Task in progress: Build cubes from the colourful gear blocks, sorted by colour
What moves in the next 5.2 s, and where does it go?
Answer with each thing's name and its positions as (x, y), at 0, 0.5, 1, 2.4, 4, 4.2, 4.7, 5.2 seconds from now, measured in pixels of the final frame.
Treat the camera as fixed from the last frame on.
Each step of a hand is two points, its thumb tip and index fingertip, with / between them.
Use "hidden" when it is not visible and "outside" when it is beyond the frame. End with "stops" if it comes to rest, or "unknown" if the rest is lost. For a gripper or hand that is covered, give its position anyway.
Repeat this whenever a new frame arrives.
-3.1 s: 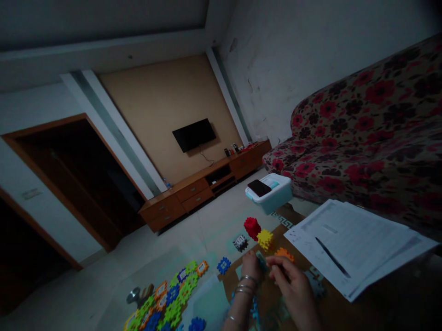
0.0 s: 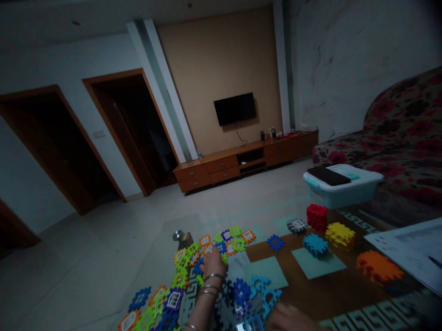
left hand: (224, 266)/(218, 253) outside/(273, 314) (231, 282)/(227, 266) (226, 297)/(231, 284) (200, 279)/(203, 269) (202, 279)/(204, 271) (201, 279)/(208, 273) (199, 283)/(207, 275)
right hand: outside/(256, 325) (245, 254)/(239, 245) unknown

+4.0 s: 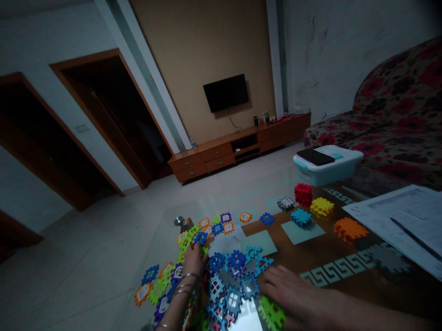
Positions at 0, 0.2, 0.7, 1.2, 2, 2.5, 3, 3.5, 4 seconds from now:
stack of lime green gear blocks: (272, 313) (272, 313) (272, 313) (272, 313) (292, 315) (290, 314) outside hidden hidden
left hand: (201, 255)/(203, 247) (202, 255)/(204, 248) (202, 255)/(208, 250) (201, 258)/(207, 252) outside/(271, 281) outside/(271, 283) outside/(268, 294) (172, 297)/(180, 271) (161, 294)/(169, 275)
right hand: outside/(260, 303) outside/(260, 307) outside/(260, 311) outside/(259, 311) (296, 303)/(279, 283) (294, 303)/(283, 305) unknown

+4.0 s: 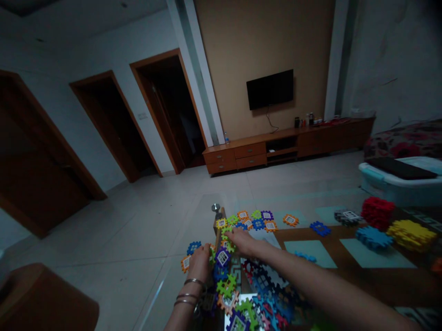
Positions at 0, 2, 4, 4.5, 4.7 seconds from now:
lime green gear block with white window: (256, 214) (256, 214) hidden (271, 224) (282, 236)
left hand: (205, 264)/(210, 249) (227, 288)/(224, 277) (198, 270)/(203, 256) (206, 262)/(211, 256) (208, 260)/(212, 256)
right hand: (238, 253)/(226, 238) (269, 307)/(249, 283) unknown

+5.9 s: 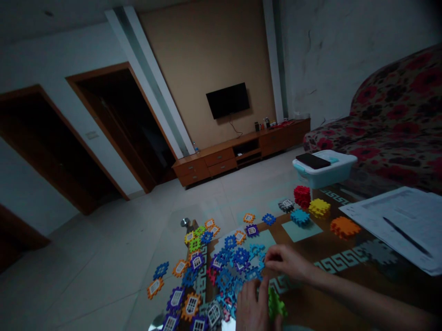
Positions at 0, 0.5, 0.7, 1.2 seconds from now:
left hand: (269, 317)/(264, 278) (199, 247)/(195, 239) (198, 247)/(196, 238) (190, 254)/(188, 242)
right hand: (268, 266)/(265, 268) (213, 240)/(207, 237) (203, 236)/(196, 235) (205, 242)/(203, 233)

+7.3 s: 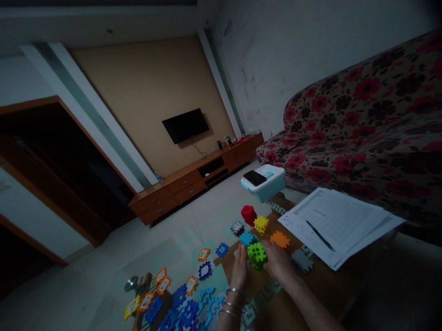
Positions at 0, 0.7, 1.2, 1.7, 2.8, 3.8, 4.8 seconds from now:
dark blue gear block: (222, 249) (222, 249) (222, 249) (222, 249) (222, 249) (225, 277) outside
right hand: (270, 263)/(260, 245) (272, 251)/(260, 242) (224, 321)/(216, 324) outside/(189, 315) outside (225, 289)/(219, 273) outside

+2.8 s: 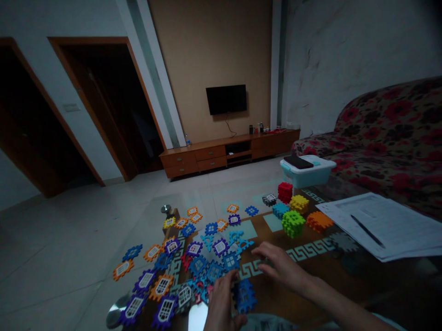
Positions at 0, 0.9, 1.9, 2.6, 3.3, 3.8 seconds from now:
dark blue gear block: (251, 211) (252, 227) (249, 286) (251, 285) (248, 293) (248, 293)
blue gear block: hidden (215, 273) (215, 273) (215, 273) (226, 303) (225, 305)
left hand: (237, 324)/(235, 273) (202, 290)/(205, 269) (197, 278)/(198, 272) (206, 277)/(201, 264) (216, 295)/(218, 283) (204, 270)/(209, 256)
right hand: (263, 266)/(252, 257) (254, 234)/(249, 221) (257, 310)/(235, 274) (258, 305)/(238, 265) (234, 277)/(226, 263) (234, 248)/(232, 253)

